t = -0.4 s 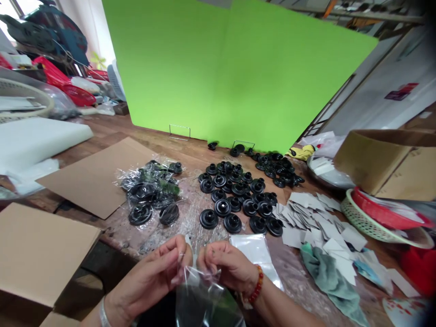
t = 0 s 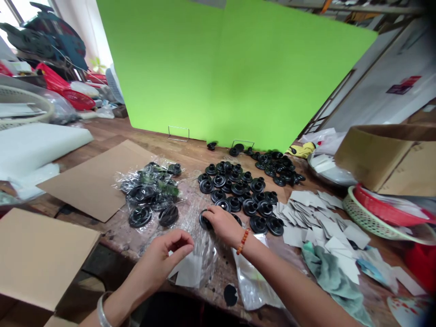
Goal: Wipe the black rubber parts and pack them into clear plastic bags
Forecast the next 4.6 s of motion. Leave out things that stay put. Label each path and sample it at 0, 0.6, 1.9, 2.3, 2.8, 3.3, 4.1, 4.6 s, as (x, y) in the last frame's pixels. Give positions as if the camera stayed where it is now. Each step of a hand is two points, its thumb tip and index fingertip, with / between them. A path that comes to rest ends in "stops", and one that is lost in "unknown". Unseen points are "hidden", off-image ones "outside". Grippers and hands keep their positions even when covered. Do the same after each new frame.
black round rubber part: (206, 219) (209, 229) hidden hidden hidden hidden hidden hidden
black round rubber part: (236, 220) (236, 220) (236, 220) (236, 220) (236, 220) (236, 220) (236, 220) (223, 211)
clear plastic bag: (203, 257) (213, 257) (150, 193) hidden hidden hidden hidden hidden
clear plastic bag: hidden hidden (256, 268) (253, 268) (250, 288) (232, 269) (216, 279) (220, 248)
left hand: (193, 244)/(193, 249) (207, 234)/(208, 239) (172, 165)/(170, 169) (234, 261)/(234, 267) (255, 270)/(256, 279) (230, 258)/(226, 244) (204, 239)/(201, 249) (217, 254)/(219, 259)
right hand: (211, 216)/(204, 217) (216, 226)/(214, 226) (251, 252)/(248, 256) (256, 275)/(252, 281) (245, 322)/outside (230, 258)/(227, 262) (223, 232)/(224, 246) (230, 214)/(228, 210)

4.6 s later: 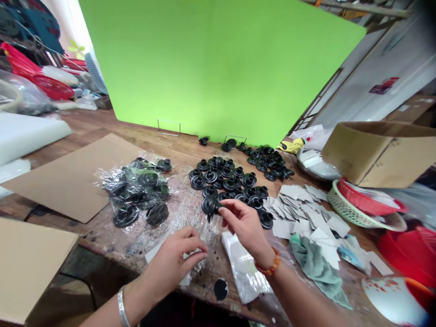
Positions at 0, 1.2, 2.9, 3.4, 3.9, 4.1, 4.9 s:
black round rubber part: (213, 208) (218, 258) (161, 210) stops
clear plastic bag: (208, 247) (219, 278) (161, 213) stops
clear plastic bag: hidden hidden hidden hidden (244, 259) (250, 270) (199, 254)
left hand: (205, 252)/(208, 257) (215, 240)/(208, 247) (153, 230)/(140, 224) (175, 232)/(166, 232) (241, 290)/(240, 255) (240, 302)/(240, 251) (200, 235)/(190, 239)
right hand: (220, 211)/(217, 207) (225, 235)/(226, 242) unknown

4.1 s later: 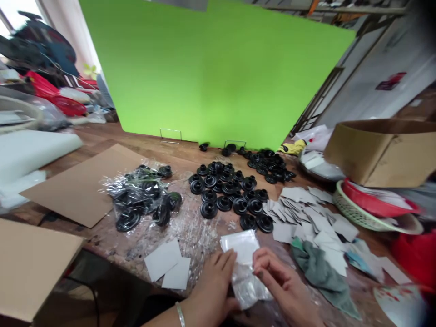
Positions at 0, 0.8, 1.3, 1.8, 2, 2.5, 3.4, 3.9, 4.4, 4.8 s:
black round rubber part: (208, 210) (208, 210) (208, 210) (205, 201) (201, 216) (209, 233) (207, 242) (197, 250) (202, 261) hidden
clear plastic bag: (245, 272) (192, 255) (193, 269) (197, 244) (200, 247) (205, 264) (208, 271) (191, 266) (199, 259) hidden
left hand: (236, 306)/(237, 254) (193, 236)/(184, 240) (178, 226)/(176, 234) (190, 238)/(194, 242) (201, 235)/(204, 238) (207, 228)/(204, 232) (205, 236)/(201, 240) (198, 225)/(193, 231) (206, 234)/(201, 236) unknown
right hand: (257, 266)/(257, 279) (199, 236)/(203, 246) (201, 213)/(207, 239) (205, 200)/(205, 199) (204, 207)/(208, 214) (213, 232)/(210, 230) (212, 233)/(216, 241) (207, 246)/(205, 251) (215, 226)/(211, 228) (248, 237)/(246, 242)

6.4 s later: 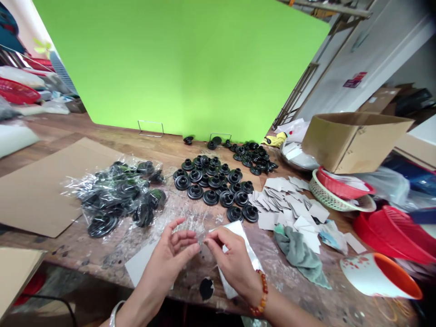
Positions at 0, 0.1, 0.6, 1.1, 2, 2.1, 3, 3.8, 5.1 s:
black round rubber part: (211, 197) (211, 197) (211, 197) (210, 197) (202, 234) (198, 231) (200, 231) (149, 180) hidden
clear plastic bag: (202, 250) (199, 253) (195, 262) (189, 242) (199, 273) (196, 266) (197, 252) (146, 181) hidden
left hand: (199, 241)/(186, 221) (196, 236)/(192, 231) (192, 229)/(183, 244) (187, 222)/(185, 230) (203, 231)/(200, 234) (200, 226)/(196, 229) (192, 218)/(187, 227) (153, 164)/(149, 169) (221, 234)/(216, 226)
right hand: (209, 241)/(206, 248) (205, 237)/(205, 252) (200, 234)/(205, 236) (211, 198)/(204, 197) (204, 220)/(201, 233) (206, 223)/(202, 228) (209, 224)/(204, 219) (227, 202)/(222, 202) (225, 244)/(225, 248)

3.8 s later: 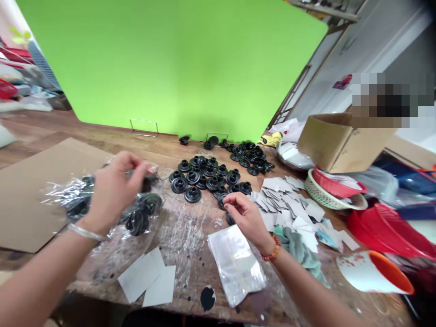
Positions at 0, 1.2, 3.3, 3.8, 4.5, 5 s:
clear plastic bag: (236, 263) (232, 255) hidden (215, 278) (247, 279) (203, 245)
left hand: (149, 168)/(145, 173) (223, 239)/(217, 231) unknown
right hand: (229, 207)/(223, 206) (227, 250)/(228, 254) unknown

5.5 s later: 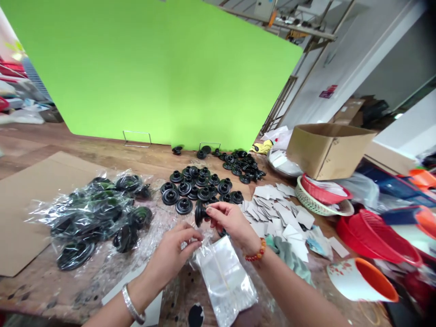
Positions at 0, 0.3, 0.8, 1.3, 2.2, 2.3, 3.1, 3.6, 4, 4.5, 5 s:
black round rubber part: (200, 214) (202, 229) (194, 236) (194, 242) (196, 247) (194, 246) (193, 231) (192, 237) (193, 239) (167, 257) hidden
clear plastic bag: (203, 253) (203, 255) (201, 266) (205, 264) (205, 263) (200, 260) (190, 255) (188, 257) (194, 253) (168, 241) hidden
left hand: (200, 241)/(204, 244) (198, 237)/(200, 238) (195, 229)/(189, 233) (196, 237)/(191, 229) (197, 236)/(199, 238) (194, 232)/(194, 235) (189, 223)/(184, 209) (189, 225)/(189, 226) (190, 229)/(193, 230) (172, 207)/(172, 206) (190, 230)/(189, 224)
right hand: (207, 209)/(204, 211) (206, 227)/(201, 226) (196, 244)/(202, 242) (199, 233)/(203, 236) (200, 227)/(205, 230) (200, 230)/(202, 232) (204, 226)/(199, 229) (196, 230)/(198, 232) (201, 228)/(201, 231) (208, 223)/(208, 226) (201, 239)/(206, 248)

